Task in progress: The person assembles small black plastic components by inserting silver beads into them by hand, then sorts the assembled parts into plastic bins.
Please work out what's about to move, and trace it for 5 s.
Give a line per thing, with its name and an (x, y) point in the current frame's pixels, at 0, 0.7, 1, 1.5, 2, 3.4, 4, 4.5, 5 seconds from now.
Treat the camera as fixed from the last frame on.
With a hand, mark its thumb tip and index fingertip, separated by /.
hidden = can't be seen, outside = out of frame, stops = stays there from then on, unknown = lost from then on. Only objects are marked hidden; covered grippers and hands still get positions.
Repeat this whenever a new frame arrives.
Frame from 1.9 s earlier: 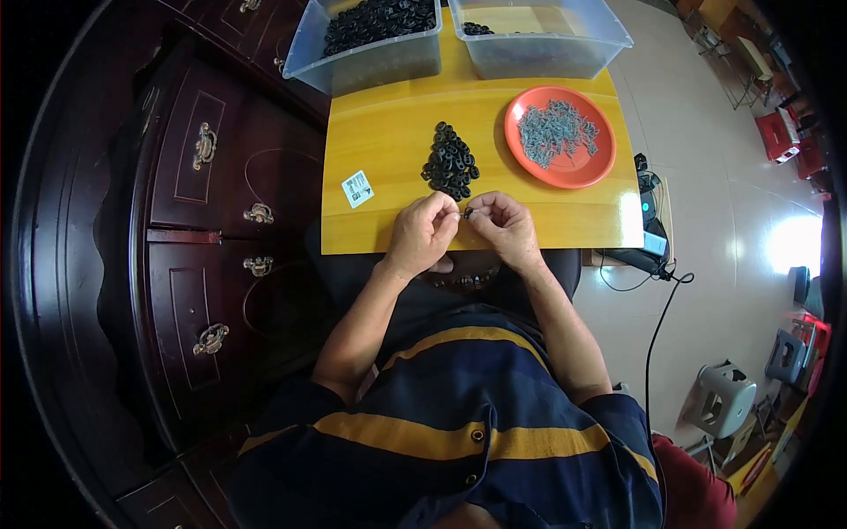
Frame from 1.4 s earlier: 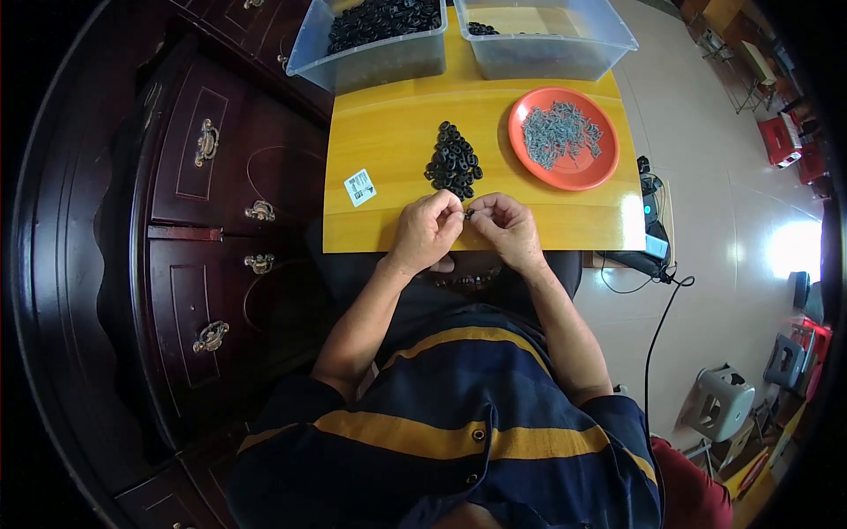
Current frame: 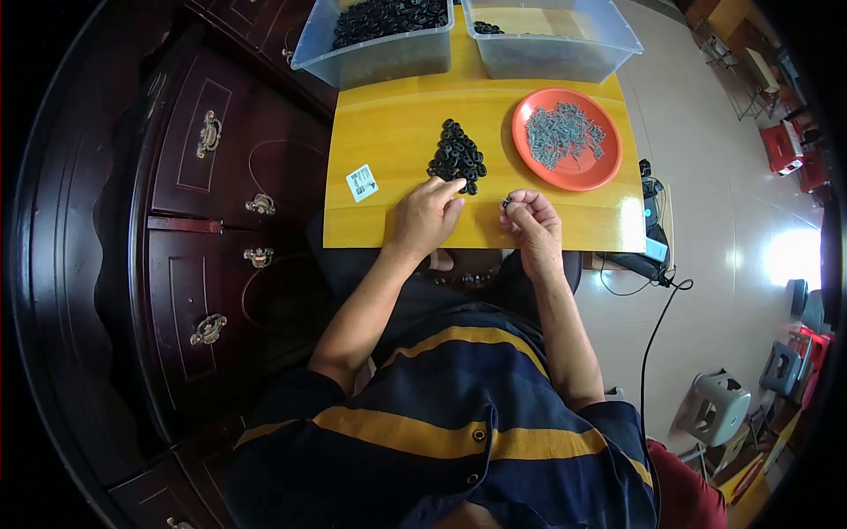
small black plastic piece: (507, 202) (504, 205) (503, 205) (488, 211) (482, 214) (478, 217) (476, 217) (472, 219) (467, 216)
tiny silver metal insert: (504, 201) (501, 204) (500, 205) (485, 209) (479, 214) (474, 217) (472, 217) hidden hidden
left hand: (460, 198)/(462, 184) (466, 197)/(458, 188) (464, 203)/(459, 193) (470, 211)/(471, 194) (467, 220)/(469, 197) (458, 217)/(458, 197) (465, 226)/(467, 207) (464, 226)/(472, 207) (470, 221)/(468, 191)
right hand: (513, 205)/(512, 197) (511, 206)/(510, 198) (508, 206)/(508, 198) (496, 211)/(495, 202) (489, 213)/(488, 206) (483, 219)/(481, 213) (482, 221)/(479, 214) (478, 217)/(474, 214) (478, 211)/(469, 214)

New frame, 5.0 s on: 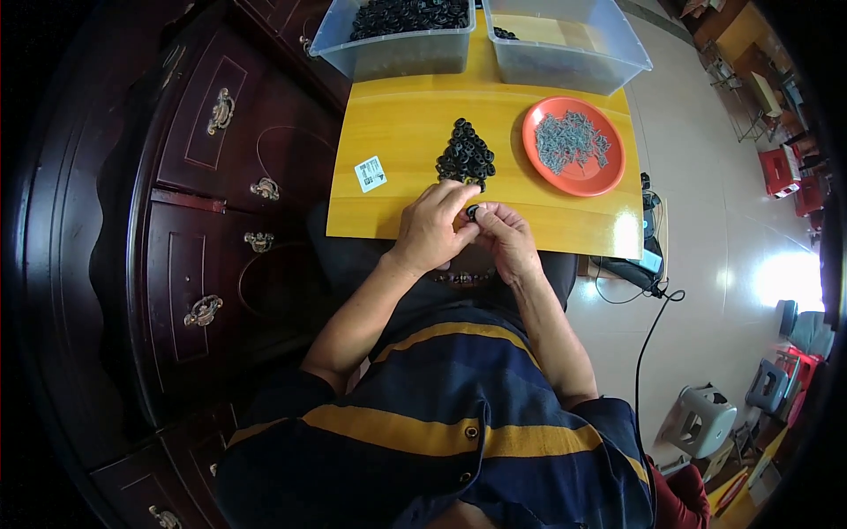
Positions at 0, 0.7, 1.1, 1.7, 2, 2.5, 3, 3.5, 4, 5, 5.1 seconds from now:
small black plastic piece: (472, 213) (473, 214) (472, 212) (447, 205) hidden hidden hidden hidden hidden hidden hidden
small black plastic piece: (471, 210) (472, 213) (471, 211) (446, 203) hidden hidden hidden hidden hidden hidden hidden
small black plastic piece: hidden hidden hidden hidden hidden hidden hidden (482, 206) (512, 206) stops
left hand: (476, 218)/(476, 187) (473, 219)/(477, 202) (473, 216)/(475, 199) (447, 209)/(451, 202) (386, 51)/(386, 27) (460, 193)/(465, 182) (461, 187)/(460, 183) (478, 206)/(475, 215) (550, 171)/(549, 168) (533, 151)/(530, 148) (499, 163)/(498, 162)
right hand: (483, 208)/(474, 211) (485, 209)/(477, 213) (484, 209)/(478, 213) (469, 211)/(466, 215) (470, 210)/(466, 215) (472, 201)/(463, 208) (469, 197)/(463, 203) (486, 214)/(490, 210) (512, 215)/(513, 205) (518, 208)/(516, 200) (516, 208)/(514, 198)

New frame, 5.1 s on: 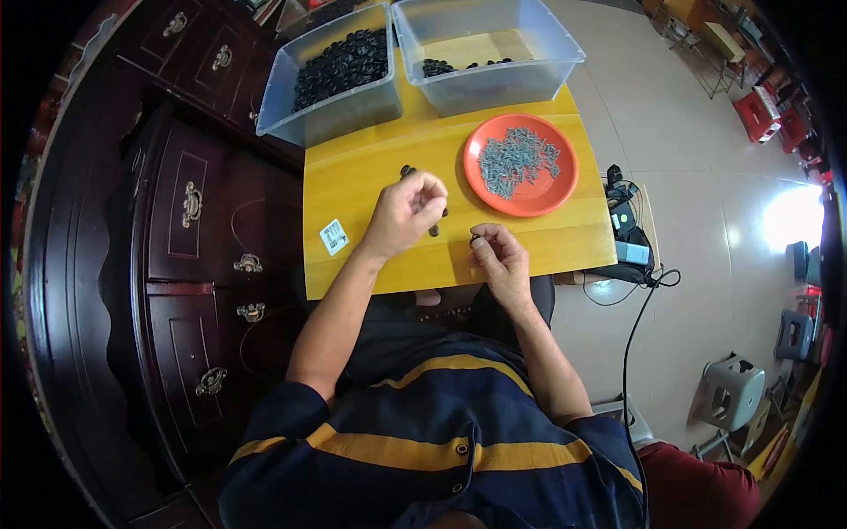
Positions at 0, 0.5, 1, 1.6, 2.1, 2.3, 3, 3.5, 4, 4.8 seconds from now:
small black plastic piece: (474, 238) (455, 247) (454, 246) (451, 247) (462, 242) (461, 240) (450, 243) (458, 241) (455, 244) (451, 249)
tiny silver metal insert: hidden (440, 243) (447, 247) (446, 248) (458, 242) (457, 241) (446, 243) (454, 241) (451, 244) hidden
left hand: (444, 206)/(442, 205) (434, 245)/(437, 227) (440, 246)/(441, 225) (440, 245)/(443, 226) (431, 243)/(436, 229) (430, 242)/(433, 229) (426, 248)/(418, 239) (431, 250)/(434, 241) (438, 255)/(436, 236) (446, 261)/(447, 241)
right hand: (475, 242)/(472, 233) (458, 249)/(455, 241) (457, 249)/(457, 242) (456, 251)/(455, 246) (464, 245)/(464, 236) (464, 244)/(464, 235) (451, 247)/(452, 239) (462, 245)/(461, 237) (460, 247)/(458, 240) (457, 253)/(453, 246)

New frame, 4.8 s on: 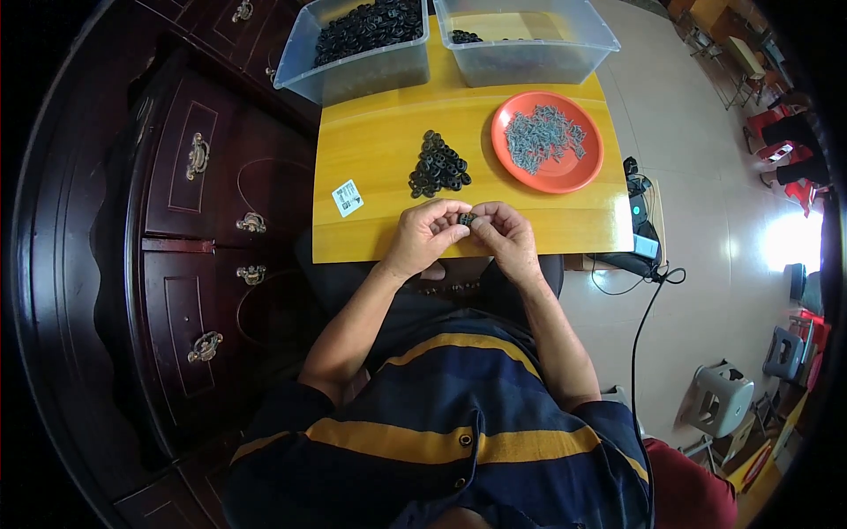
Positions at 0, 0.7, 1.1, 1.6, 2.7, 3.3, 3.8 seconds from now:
small black plastic piece: (470, 220) (466, 218) (466, 217) (464, 217) (426, 209) hidden hidden
small black plastic piece: (463, 218) (465, 217) (464, 216) (463, 216) (424, 208) hidden hidden
left hand: (464, 231)/(468, 211) (470, 239)/(476, 202) (466, 226)/(468, 203) (465, 222)/(468, 205) (421, 209)/(424, 203) (421, 195)/(417, 188) (437, 196)/(443, 181)

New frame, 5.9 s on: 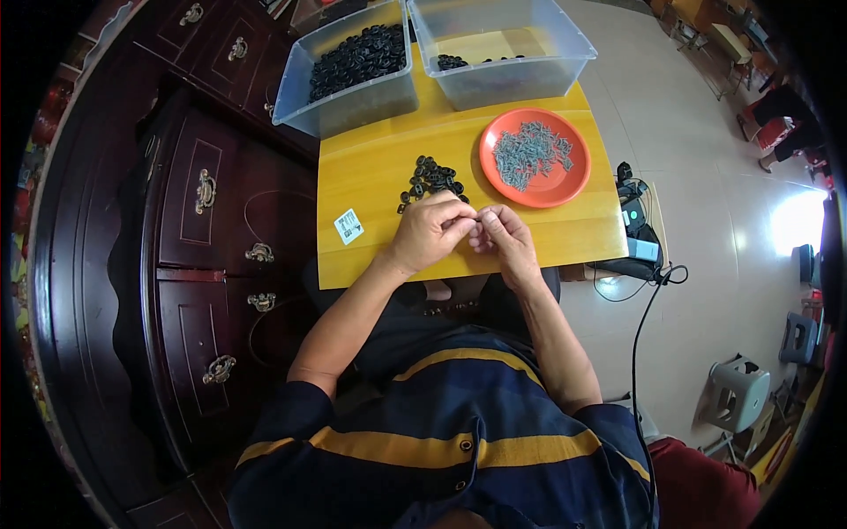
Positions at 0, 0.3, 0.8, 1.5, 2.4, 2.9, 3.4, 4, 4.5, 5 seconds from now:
small black plastic piece: (476, 218) (484, 223) (495, 230) stops
left hand: (469, 220)/(471, 215) (499, 224)/(503, 219) (527, 182)/(522, 178) (532, 183)/(528, 180) (545, 183)/(543, 183) (537, 181)/(539, 180) (539, 188)/(538, 184) (545, 181)/(541, 181) (554, 185)/(552, 185) (554, 186)/(549, 181)
right hand: (486, 215)/(478, 220) (512, 220)/(510, 219) (499, 234)/(493, 226) stops

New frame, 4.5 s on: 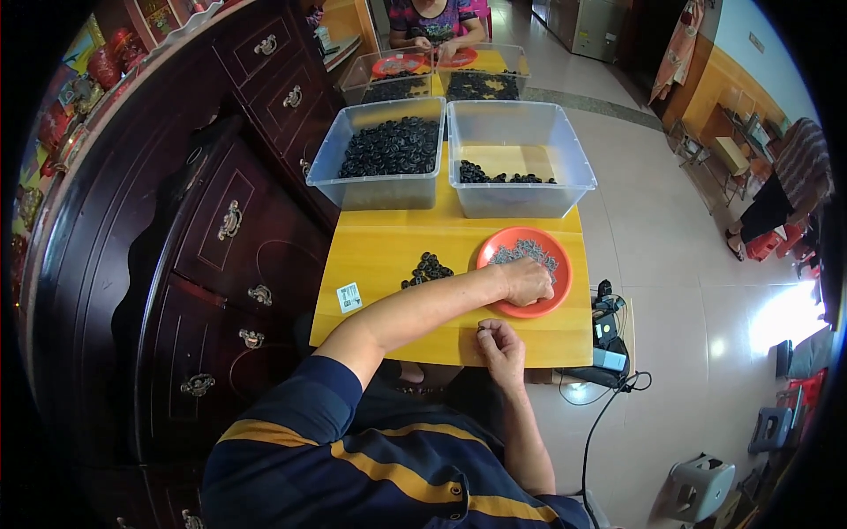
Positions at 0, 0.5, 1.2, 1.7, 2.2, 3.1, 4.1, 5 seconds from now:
small black plastic piece: (480, 328) (481, 327) (492, 318) hidden hidden (458, 324) stops
left hand: (536, 296)/(534, 296) (536, 297)/(533, 292) (506, 295)/(504, 294) (465, 311)/(464, 312) (450, 319)/(452, 319) (446, 319)/(444, 323) stops
right hand: (482, 332)/(482, 326) (482, 330)/(481, 325) (497, 316)/(490, 316) (475, 315)/(468, 319) (460, 321)/(456, 328) stops

